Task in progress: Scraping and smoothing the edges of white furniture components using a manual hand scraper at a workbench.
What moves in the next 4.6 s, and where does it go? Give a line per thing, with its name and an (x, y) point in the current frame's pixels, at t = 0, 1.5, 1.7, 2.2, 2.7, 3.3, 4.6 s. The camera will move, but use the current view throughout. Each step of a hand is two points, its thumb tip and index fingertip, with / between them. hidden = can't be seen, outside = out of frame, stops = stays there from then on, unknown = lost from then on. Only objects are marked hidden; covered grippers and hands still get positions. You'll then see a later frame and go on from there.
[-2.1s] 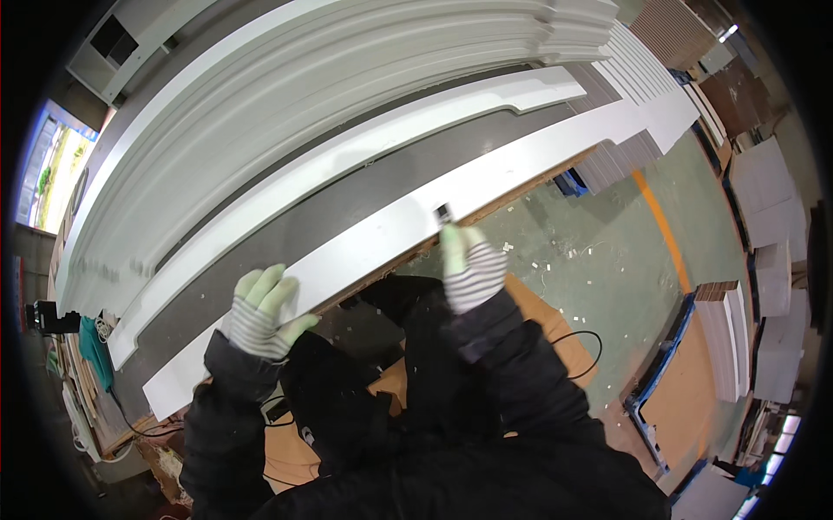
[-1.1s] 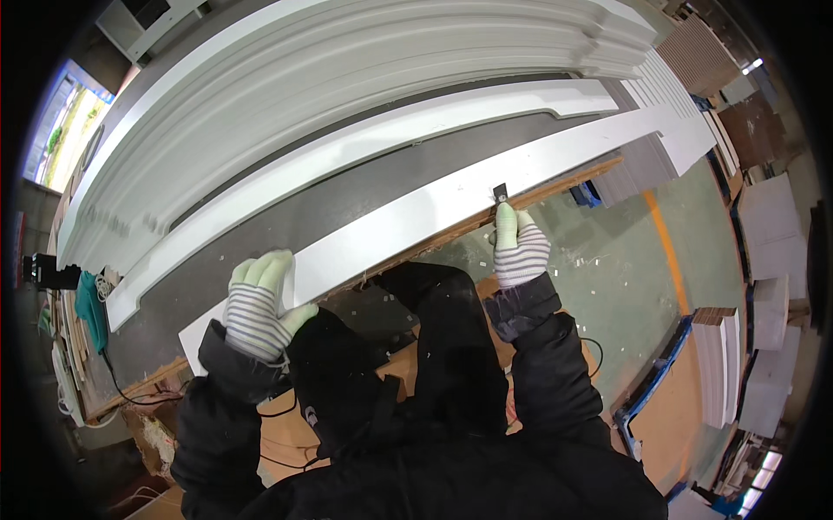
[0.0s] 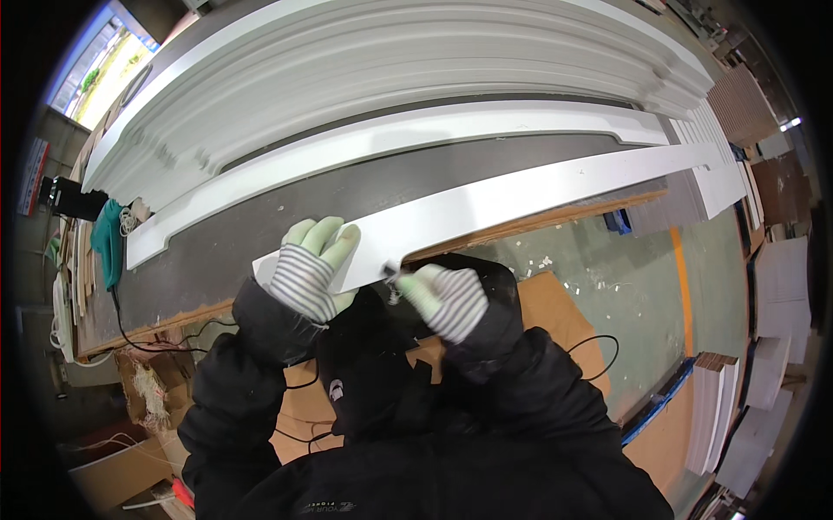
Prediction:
small metal hand scraper: (393, 273) (449, 241) (402, 265) (383, 270) (316, 303) (334, 293) (479, 225)
long white notched board: (501, 198) (519, 191) (519, 190) (515, 190) (495, 198) (489, 202) (548, 185)
left hand: (346, 285)/(351, 229) (347, 289)/(348, 230) (349, 284)/(351, 226) (313, 287)/(334, 239) (311, 280)/(344, 229) (319, 284)/(343, 230) (322, 303)/(316, 238)
right hand: (412, 264)/(416, 281) (452, 258)/(449, 273) (403, 279)/(409, 289) (370, 296)/(380, 303) (336, 310)/(344, 311) (328, 306)/(331, 298) (481, 240)/(493, 257)

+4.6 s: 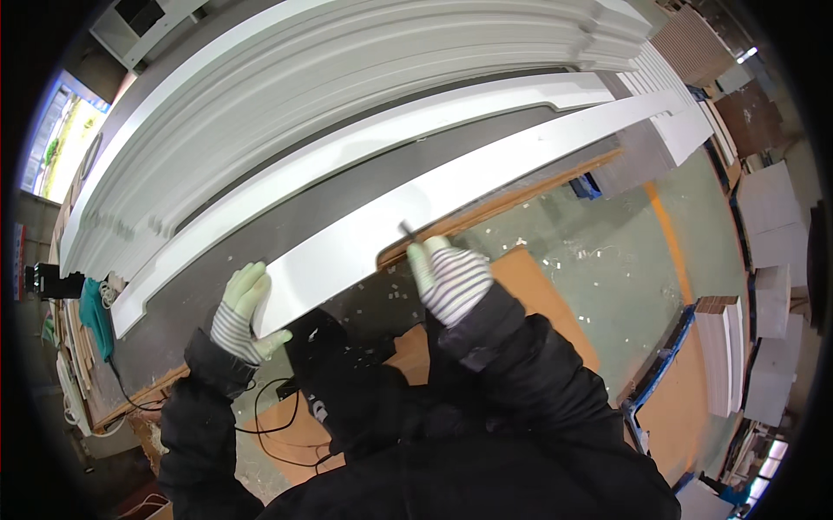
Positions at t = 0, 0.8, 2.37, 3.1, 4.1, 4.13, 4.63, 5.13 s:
small metal hand scraper: (409, 234) (526, 160) (311, 341) (527, 170) (506, 183) (507, 178) (571, 163) (618, 180)
long white notched board: (471, 175) (446, 183) (472, 178) (404, 182) (416, 201) (412, 201) (407, 208) (419, 215)
left hand: (282, 342)/(259, 286) (221, 378)/(201, 343) (306, 280)/(305, 252) (187, 379)/(164, 348) (277, 337)/(244, 292) (285, 334)/(252, 287) (270, 326)/(248, 287) (258, 331)/(254, 297)
right hand: (412, 249)/(432, 261) (525, 171)/(534, 188) (339, 344)/(346, 339) (528, 179)/(531, 198) (519, 191)/(525, 208) (514, 192)/(522, 209) (573, 174)/(577, 187) (612, 184)/(604, 195)

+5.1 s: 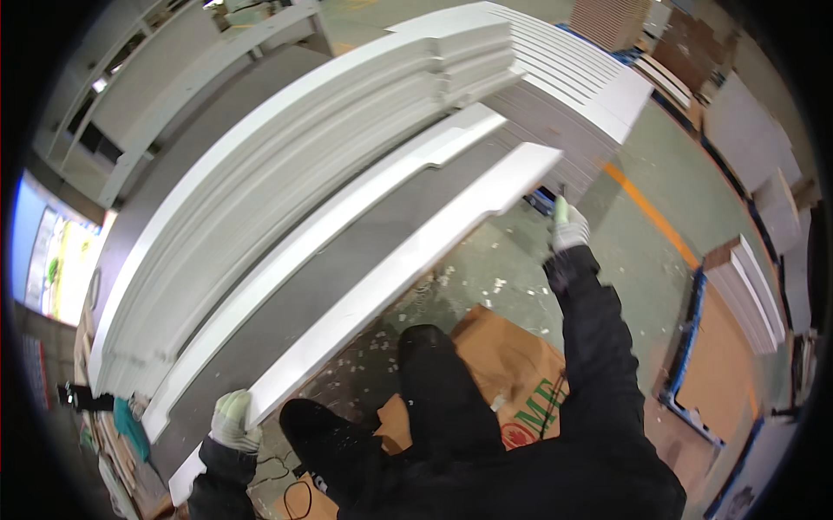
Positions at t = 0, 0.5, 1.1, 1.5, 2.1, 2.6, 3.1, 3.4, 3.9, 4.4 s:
small metal hand scraper: (562, 192) (436, 338) (407, 262) (423, 251) (536, 167) (561, 165) (419, 288) (431, 271) (492, 241) (472, 230)
long white notched board: (364, 302) hidden (313, 322) (329, 305) (366, 278) (362, 287) (348, 289) (352, 293) stops
right hand: (556, 199)/(555, 212) (397, 358)/(404, 324) (396, 277)/(407, 234) (420, 271)/(424, 247) (534, 173)/(544, 183) (557, 169)/(559, 185) (426, 285)/(430, 289) (440, 273)/(447, 272) (482, 243)/(491, 231) (466, 246)/(470, 236)

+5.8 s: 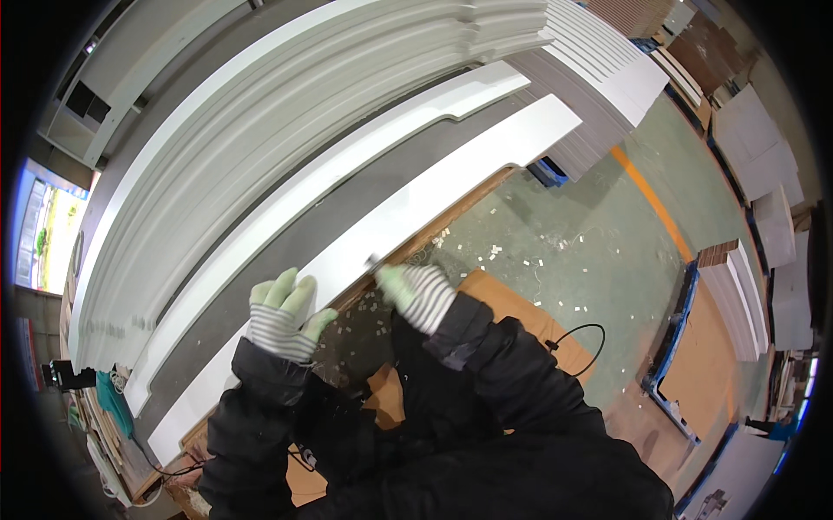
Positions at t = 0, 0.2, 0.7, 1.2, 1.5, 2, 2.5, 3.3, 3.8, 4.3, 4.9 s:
small metal hand scraper: (375, 265) (437, 210) (344, 301) (323, 316) (401, 246) (373, 264) (349, 291) (317, 339) (333, 339) (349, 324) (352, 312)
long white notched board: (349, 257) (346, 265) (353, 271) (342, 272) (325, 286) (324, 281) (341, 271) (341, 264) (352, 254) (352, 247) (320, 270)
left hand: (327, 319)/(304, 279) (306, 350)/(265, 303) (329, 347)/(300, 293) (323, 343)/(299, 293) (287, 370)/(257, 329) (279, 370)/(251, 331) (282, 387)/(248, 341) (286, 376)/(258, 331) (291, 370)/(262, 322) (286, 385)/(253, 332) (251, 369)/(242, 343)
right hand: (377, 273)/(388, 288) (437, 215)/(430, 246) (344, 315)/(356, 313) (328, 323)/(340, 327) (392, 252)/(397, 274) (368, 275)/(378, 297) (345, 309)/(349, 313) (325, 363)/(347, 358) (350, 335)/(347, 326) stops

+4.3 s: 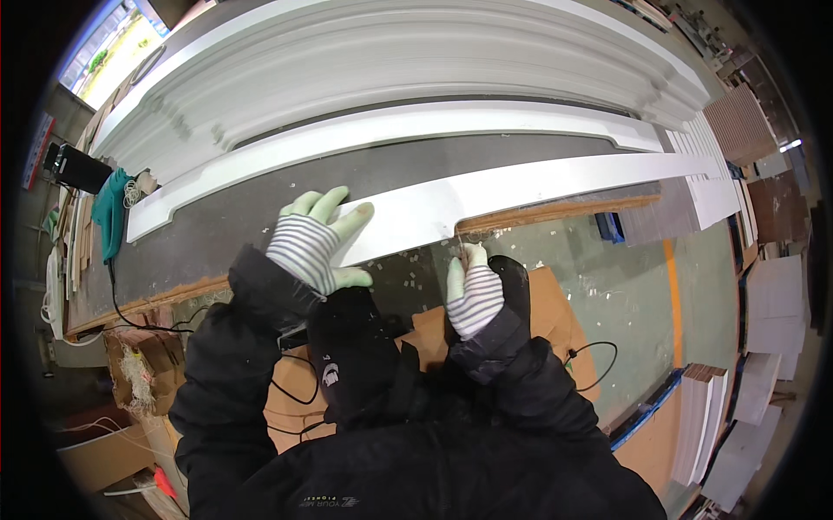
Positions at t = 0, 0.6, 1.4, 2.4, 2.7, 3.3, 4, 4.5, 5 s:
small metal hand scraper: (461, 247) (465, 239) (340, 284) (630, 211) (609, 177) (536, 133) (533, 145) (575, 210) (616, 241)
long white notched board: (540, 181) (531, 182) (529, 187) (497, 206) (453, 164) (448, 117) (476, 112) stops
long white notched board: outside outside outside outside outside outside outside (614, 80) (604, 201)
left hand: (360, 277)/(361, 206) (329, 243)/(347, 208) (331, 259)/(350, 216) (226, 309)/(210, 258) (131, 230)/(140, 224) (265, 166)/(266, 142) (316, 99)/(322, 66) (329, 128)/(335, 73) (401, 231)/(416, 184)
right hand: (454, 261)/(462, 246) (455, 261)/(458, 246) (355, 300)/(358, 292) (612, 195)/(604, 197) (562, 171)/(570, 173) (520, 141)/(510, 147) (520, 151)/(512, 157) (564, 218)/(561, 200) (613, 255)/(610, 246)

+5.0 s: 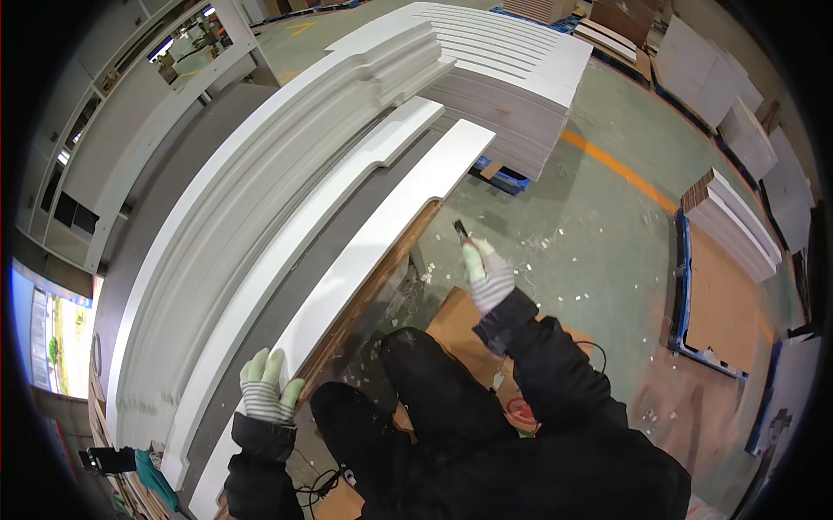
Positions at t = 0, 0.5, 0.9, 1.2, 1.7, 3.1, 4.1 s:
small metal hand scraper: (462, 233) (501, 131) (503, 131) (484, 155) (412, 263) (433, 211) (425, 200)
long white notched board: (336, 286) (367, 236) (367, 232) (364, 231) (354, 246) (323, 268) (303, 293)
left hand: (298, 387)/(274, 355) (299, 386)/(276, 353) (299, 392)/(274, 360) (298, 389)/(274, 357) (297, 387)/(276, 353) (304, 385)/(278, 349) (295, 399)/(263, 370)
right hand: (466, 250)/(464, 240) (500, 135)/(509, 151) (506, 136)/(514, 153) (486, 163)/(482, 181) (424, 250)/(439, 246) (437, 235)/(435, 222) (428, 209)/(433, 243)

